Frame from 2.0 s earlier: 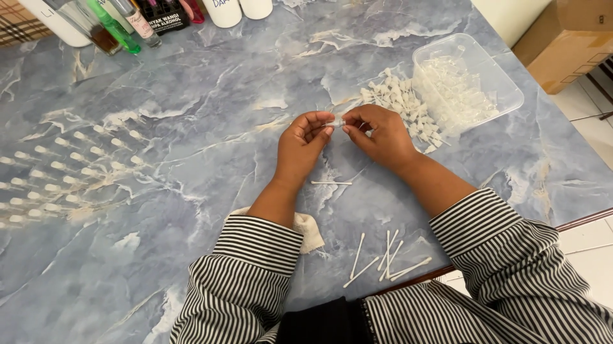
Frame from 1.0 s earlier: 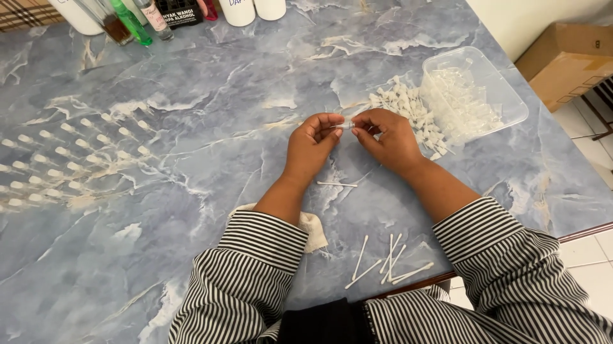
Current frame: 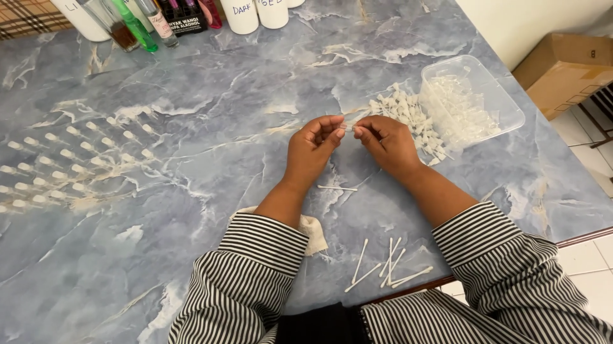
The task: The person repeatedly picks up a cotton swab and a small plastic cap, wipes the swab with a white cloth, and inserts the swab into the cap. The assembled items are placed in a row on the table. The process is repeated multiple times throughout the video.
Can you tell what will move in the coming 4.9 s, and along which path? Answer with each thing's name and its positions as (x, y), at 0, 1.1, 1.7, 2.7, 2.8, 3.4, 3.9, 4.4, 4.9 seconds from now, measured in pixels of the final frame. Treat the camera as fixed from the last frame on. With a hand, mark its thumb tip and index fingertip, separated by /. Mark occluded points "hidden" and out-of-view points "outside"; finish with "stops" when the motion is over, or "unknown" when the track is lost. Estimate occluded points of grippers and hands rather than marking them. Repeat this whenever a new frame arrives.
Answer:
left hand: (343, 130)/(340, 118) (352, 141)/(350, 130) (350, 139)/(345, 131) (349, 137)/(347, 132) (349, 138)/(346, 128) (348, 134)/(341, 121) (348, 134)/(341, 122) (347, 132)/(343, 120) (350, 135)/(347, 121)
right hand: (357, 126)/(353, 127) (361, 130)/(356, 118) (353, 133)/(356, 114) (353, 135)/(355, 120) (353, 135)/(357, 120) (354, 134)/(361, 129) (354, 135)/(360, 129) (357, 130)/(358, 118) (355, 130)/(360, 117)

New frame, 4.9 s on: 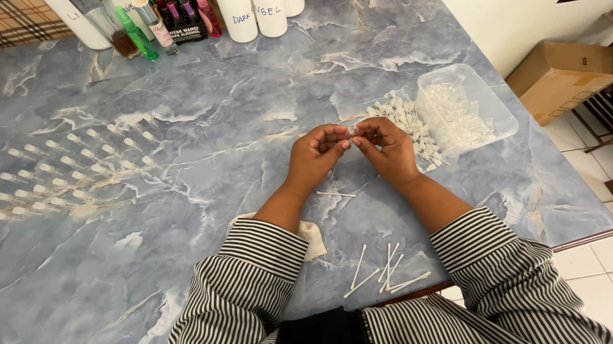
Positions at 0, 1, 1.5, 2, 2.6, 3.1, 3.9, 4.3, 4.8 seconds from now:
small clear plastic vial: (350, 135) (346, 135) (345, 135) (339, 129) (334, 132) (333, 134) (332, 135) (341, 139) (341, 141)
white cotton swab: (336, 194) (336, 194) (336, 194) (336, 194) (335, 201) (334, 193) (352, 139) stops
left hand: (348, 143)/(345, 130) (346, 141)/(344, 127) (346, 143)/(340, 129) (340, 136)/(337, 118) (338, 135)/(337, 122) (339, 137)/(338, 125) (336, 140)/(337, 128) (344, 144)/(347, 132) (343, 144)/(347, 134)
right hand: (353, 138)/(358, 126) (351, 141)/(353, 128) (347, 140)/(350, 130) (346, 138)/(346, 124) (338, 204)/(342, 200) (335, 192)/(341, 187) (360, 139)/(360, 138) (357, 140)/(358, 129) (357, 143)/(360, 136)

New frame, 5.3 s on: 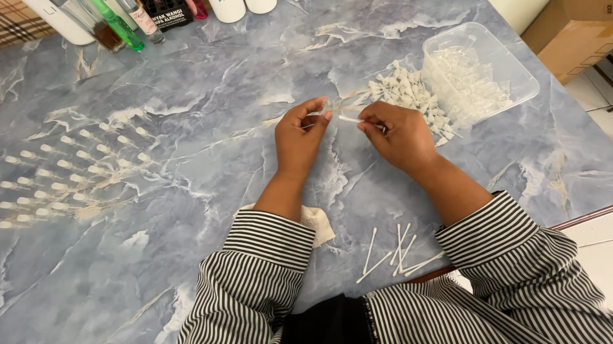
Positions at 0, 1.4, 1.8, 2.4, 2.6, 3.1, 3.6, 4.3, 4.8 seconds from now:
small clear plastic vial: (321, 112) (304, 98) (315, 99) (340, 110) (345, 111) (343, 110) stops
white cotton swab: (357, 120) (338, 188) stops
white cloth: (317, 225) (339, 142) (353, 114) (355, 126) (357, 123) (356, 122) (356, 123) (354, 125) (352, 127)
left hand: (329, 114)/(324, 100) (311, 106)/(307, 92) (323, 107)/(319, 92) (346, 120)/(341, 102) (348, 122)/(345, 104) (344, 118)/(342, 102) (342, 119)/(340, 101) (343, 120)/(342, 106) (341, 118)/(337, 101)
right hand: (364, 125)/(363, 119) (370, 127)/(367, 121) (377, 108)/(376, 102) (350, 130)/(359, 118) (354, 124)/(360, 112) (354, 124)/(357, 113) (352, 125)/(354, 115) (356, 122)/(357, 113) (351, 129)/(352, 117)

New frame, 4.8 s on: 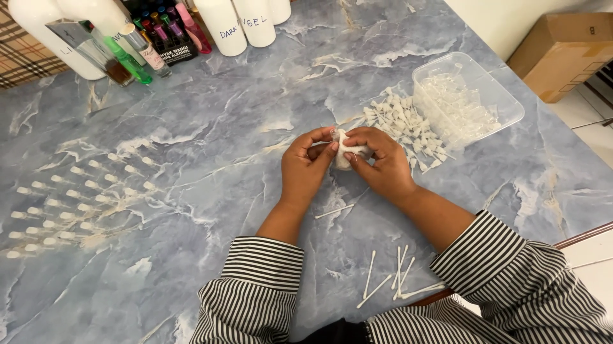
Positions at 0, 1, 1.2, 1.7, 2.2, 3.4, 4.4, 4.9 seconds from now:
white cloth: (348, 151) (347, 158) (348, 159) (349, 160) (352, 164) (345, 164) stops
left hand: (336, 144)/(331, 129) (343, 146)/(340, 131) (343, 146)/(338, 127) (341, 143)/(342, 133) (343, 143)/(343, 136) stops

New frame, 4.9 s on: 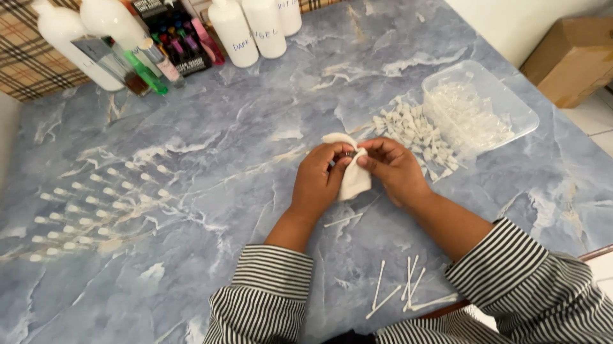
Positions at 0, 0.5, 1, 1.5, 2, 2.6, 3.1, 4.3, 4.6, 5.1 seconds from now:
small clear plastic vial: (349, 155) (345, 155) (346, 153) (332, 147) (325, 142) (326, 147) (331, 153) (339, 159) stops
white cotton swab: (343, 220) (343, 220) (343, 220) (343, 220) (343, 211) (342, 203) (359, 153) (355, 158) (353, 157) (357, 160)
white cloth: (353, 172) (351, 164) (356, 163) (352, 175) (347, 247) stops
left hand: (349, 155)/(351, 148) (344, 153)/(345, 149) (348, 153)/(346, 147) (327, 148)/(331, 141) (323, 146)/(323, 133) (331, 150)/(330, 140) (336, 155)/(338, 144) (343, 164)/(345, 152) stops
right hand: (356, 158)/(359, 144) (353, 161)/(357, 147) (356, 156)/(365, 146) (352, 162)/(360, 149) (333, 238)/(329, 224) (344, 198)/(350, 193) (366, 156)/(368, 154) (365, 155)/(366, 160) (366, 154)/(360, 152) (366, 159)/(361, 141)

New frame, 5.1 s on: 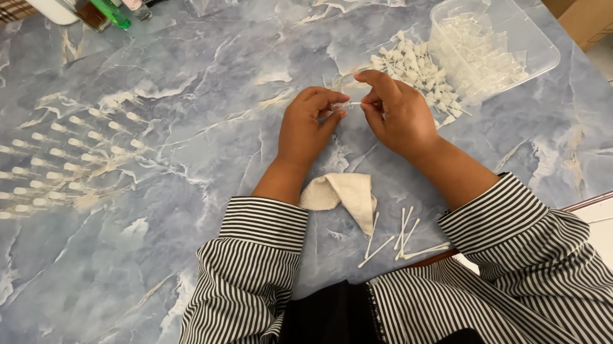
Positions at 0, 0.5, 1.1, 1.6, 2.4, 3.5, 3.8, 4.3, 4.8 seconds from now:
small clear plastic vial: (339, 106) (335, 107) (338, 106) (337, 105) (327, 92) (322, 99) hidden hidden hidden
white cotton swab: (356, 103) (352, 109) (355, 105) (353, 105) (350, 152) (350, 152) (350, 152) (350, 152) hidden
left hand: (344, 110)/(346, 96) (341, 112)/(345, 99) (342, 111)/(345, 99) (340, 112)/(345, 100) (333, 99)/(328, 86) (327, 113)/(318, 89) (322, 117)/(305, 68) (384, 94)/(396, 77) (407, 121)/(405, 109)
right hand: (366, 103)/(361, 81) (368, 112)/(362, 80) (368, 108)/(362, 76) (366, 105)/(369, 66) (354, 137)/(348, 123) (345, 138)/(336, 123) (346, 133)/(338, 123) (438, 69)/(431, 58) (423, 85)/(422, 86)

